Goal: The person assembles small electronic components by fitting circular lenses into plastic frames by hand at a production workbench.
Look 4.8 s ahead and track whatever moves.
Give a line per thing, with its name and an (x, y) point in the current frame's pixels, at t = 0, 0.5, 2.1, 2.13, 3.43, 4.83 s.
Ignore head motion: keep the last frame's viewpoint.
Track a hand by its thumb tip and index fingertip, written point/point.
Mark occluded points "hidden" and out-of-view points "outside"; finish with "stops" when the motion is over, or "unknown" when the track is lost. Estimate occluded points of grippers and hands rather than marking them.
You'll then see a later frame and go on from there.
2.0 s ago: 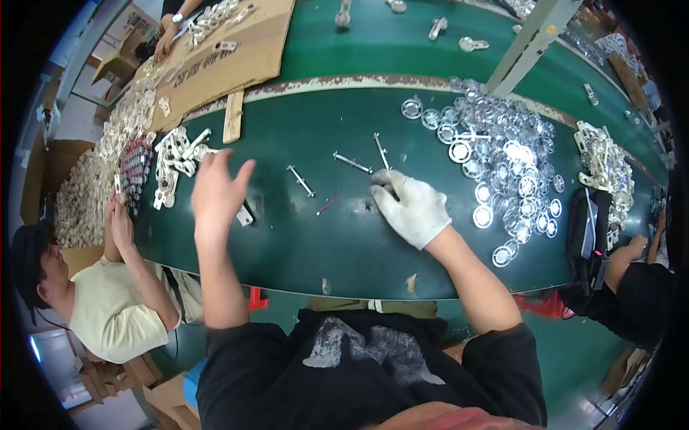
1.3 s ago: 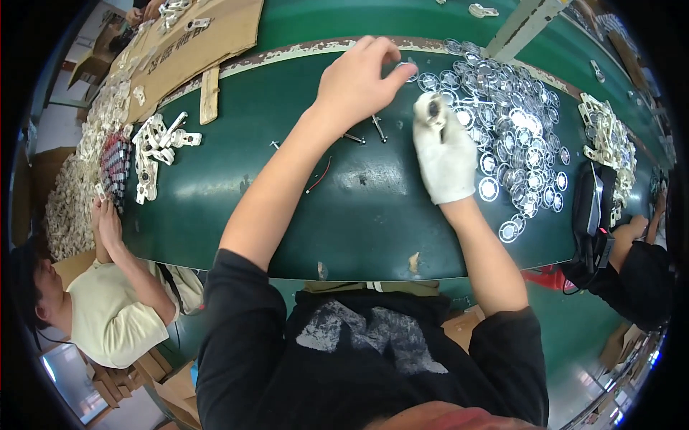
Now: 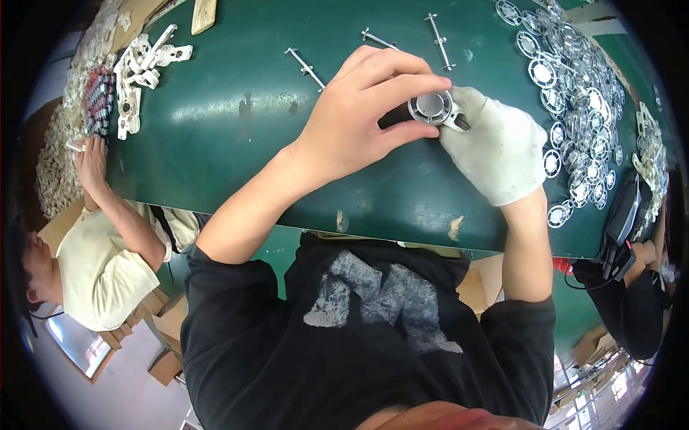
white plastic frame: hidden hidden (219, 87) (219, 97) (472, 63) (446, 101)
round silver lens: (508, 12) (508, 12) hidden hidden (450, 42) (438, 99)
left hand: (421, 129)/(444, 84) (417, 128)/(435, 82) (231, 78)/(222, 66) (235, 86)/(226, 73) (443, 28)/(463, 21) (434, 137)/(463, 78)
right hand: (442, 115)/(450, 105) (441, 129)/(435, 121) (431, 100)/(425, 87) (428, 99)/(422, 87) (477, 80)/(482, 69) (413, 113)/(404, 116)

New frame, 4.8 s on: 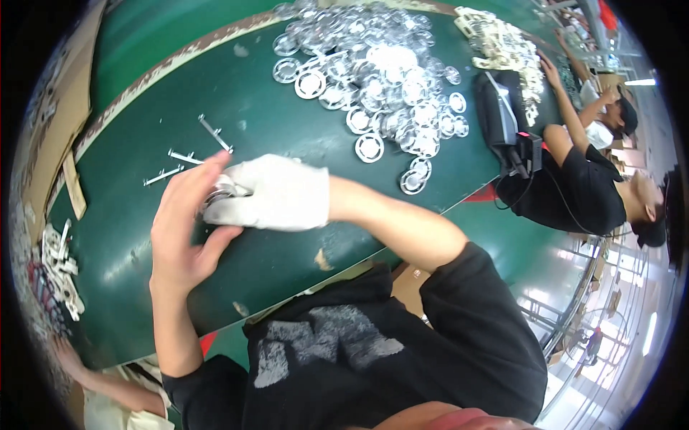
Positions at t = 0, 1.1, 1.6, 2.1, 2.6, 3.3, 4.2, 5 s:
white plastic frame: hidden hidden (92, 245) (190, 215) (313, 59) (325, 63) (294, 134) (310, 137)
round silver lens: (286, 70) (286, 70) (286, 70) (286, 70) (286, 70) (270, 90) (252, 163) (261, 171)
white plastic frame: hidden hidden hidden hidden (196, 86) (186, 107) stops
left hand: (235, 224)/(218, 169) (49, 229)/(34, 234) (87, 255)/(76, 243) (167, 215)/(163, 176) (194, 88)/(201, 63) (268, 103)/(277, 72) (272, 186)/(252, 138) (288, 190)/(260, 142)
right hand: (209, 219)/(217, 217) (213, 179)/(216, 167) (221, 180)/(225, 164) (207, 208)/(203, 173) (300, 57)/(290, 57) (324, 60)/(318, 38) (333, 106)/(315, 78) (337, 117)/(300, 96)

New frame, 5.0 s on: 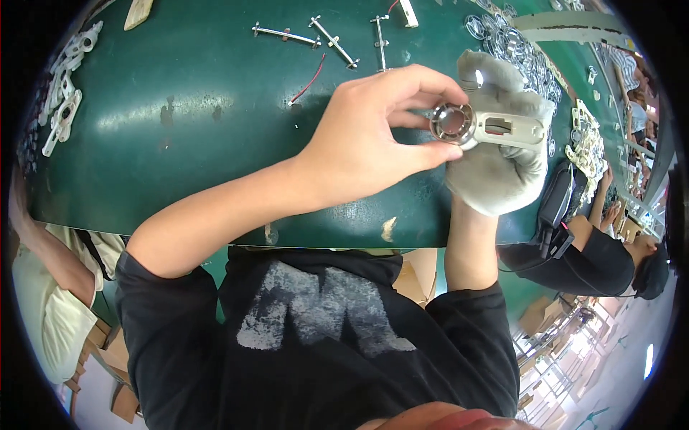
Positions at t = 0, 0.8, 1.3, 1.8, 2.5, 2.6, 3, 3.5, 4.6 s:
white plastic frame: (495, 129) (434, 108) (406, 77) outside hidden hidden hidden hidden hidden
round silver lens: (452, 121) (408, 84) (401, 84) hidden hidden hidden hidden hidden hidden
white plastic frame: (408, 13) (408, 13) (408, 13) (408, 13) (528, 57) (575, 93) (563, 78) (553, 72) (421, 104)
round silver lens: hidden hidden hidden hidden hidden (486, 79) (447, 56) (459, 84) (385, 85)
left hand: (445, 152)/(458, 96) (391, 100)/(421, 70) (413, 110)/(431, 70) outside (490, 37)/(497, 29) (475, 67)/(493, 62) (425, 83)/(432, 75) (445, 100)/(461, 76) (376, 106)/(415, 61)
right hand: (530, 136)/(517, 98) (435, 87)/(420, 101) (387, 110)/(385, 90) (392, 75)/(400, 56) (485, 65)/(491, 56) (528, 74)/(527, 69) (521, 69)/(519, 64) (519, 64)/(512, 59) (405, 113)/(398, 81)

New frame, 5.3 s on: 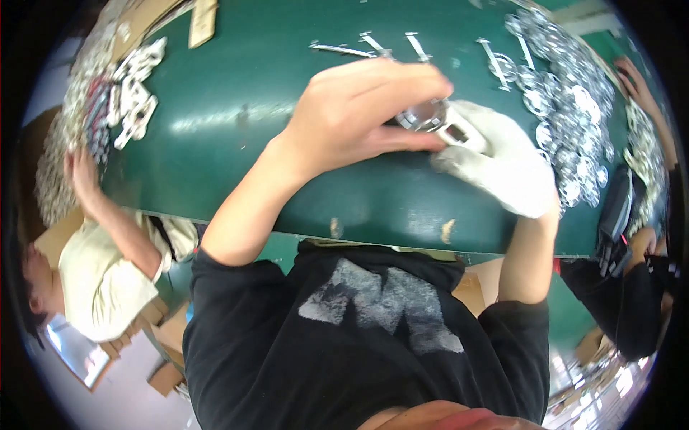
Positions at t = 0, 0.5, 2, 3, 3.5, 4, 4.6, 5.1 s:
white plastic frame: (456, 129) (387, 113) hidden hidden hidden hidden hidden hidden
bunch of thin silver rods: (374, 44) (374, 44) (450, 10) outside hidden hidden hidden hidden
round silver lens: (503, 68) (503, 68) (462, 53) (475, 26) stops
pile of silver lenses: (568, 107) (568, 107) (568, 107) (568, 107) (568, 107) (552, 95) (522, 95) (521, 80)
left hand: (423, 132)/(435, 85) (411, 122)/(416, 97) (440, 18)/(425, 19) outside outside (469, 4)/outside outside (444, 125)/(461, 74)
right hand: (424, 152)/(422, 123) (382, 128)/(388, 119) (457, 65)/(463, 51) (457, 63)/(440, 56) (529, 112)/(524, 90) (582, 138)/(593, 128) (575, 126)/(579, 118) (451, 165)/(499, 134)

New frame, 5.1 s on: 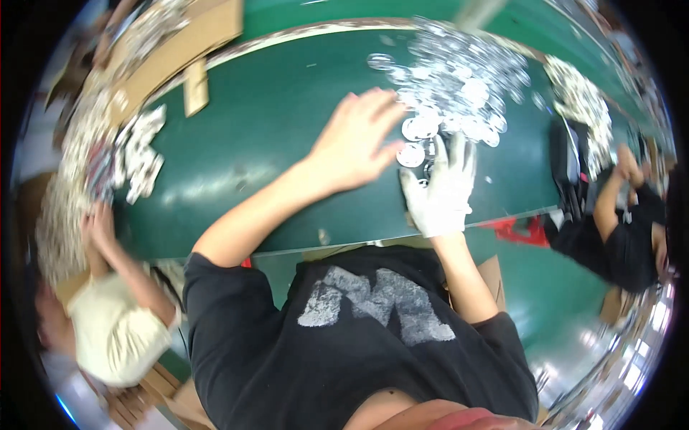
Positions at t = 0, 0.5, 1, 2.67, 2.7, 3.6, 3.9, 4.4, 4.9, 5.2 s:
pile of white plastic frames: (140, 150) (138, 147) (188, 153) (205, 151) stops
white plastic frame: hidden hidden hidden (193, 92) (189, 95) (403, 86) (391, 109) (392, 138) stops
round silver lens: hidden hidden hidden hidden hidden (369, 138) (362, 143) (368, 126) (373, 136) (371, 152)
left hand: (398, 140)/(403, 99) (156, 123)/(135, 124) (196, 120)/(178, 114) (202, 94)/(187, 84) (200, 96)/(187, 86) (366, 154)/(370, 130) (362, 160)/(361, 148) (379, 150)/(368, 104) (382, 154)/(376, 110) (387, 156)/(379, 115)
right hand: (413, 171)/(444, 137) (373, 141)/(383, 106) (379, 139)/(389, 106) (376, 148)/(386, 123) (374, 148)/(383, 120) (394, 94)/(398, 80) (387, 114)/(391, 105) (385, 140)/(386, 122) (385, 139)/(376, 140) (373, 144)/(376, 158)

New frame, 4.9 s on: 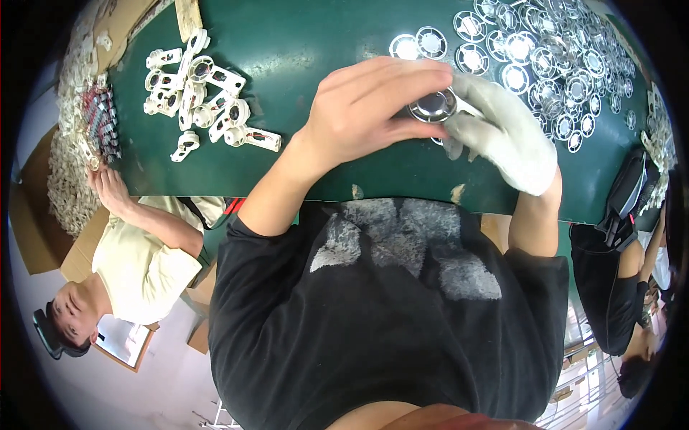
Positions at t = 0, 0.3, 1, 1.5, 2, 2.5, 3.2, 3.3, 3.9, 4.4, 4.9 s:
white plastic frame: (463, 105) (461, 112) (429, 91) hidden hidden hidden hidden hidden hidden hidden hidden
round silver lens: (433, 103) (425, 124) hidden hidden hidden hidden hidden hidden hidden hidden hidden
white plastic frame: hidden hidden hidden hidden (319, 59) (478, 52) (451, 100) (448, 101) (433, 99) (424, 65) hidden
round silver lens: (405, 48) (405, 48) (405, 48) (405, 48) (405, 48) (403, 49) (425, 88) (424, 84) (433, 113) (399, 38) hidden
left hand: (439, 124)/(445, 71) (445, 133)/(449, 84) (433, 83)/(440, 70) (195, 51)/(204, 25) (290, 65)/(299, 30) (398, 71)/(415, 18) (429, 116)/(427, 58) (434, 114)/(430, 52) (442, 155)/(458, 82) (386, 21)/(396, 13) (207, 41)/(189, 26)
right hand: (450, 114)/(435, 100) (432, 117)/(430, 122) (413, 114)/(427, 89) (443, 85)/(438, 53) (431, 107)/(424, 69) (466, 67)/(469, 45) (445, 105)/(442, 87) (443, 110)/(441, 84) (414, 126)/(419, 124) (430, 98)/(433, 63) (438, 93)/(433, 64)

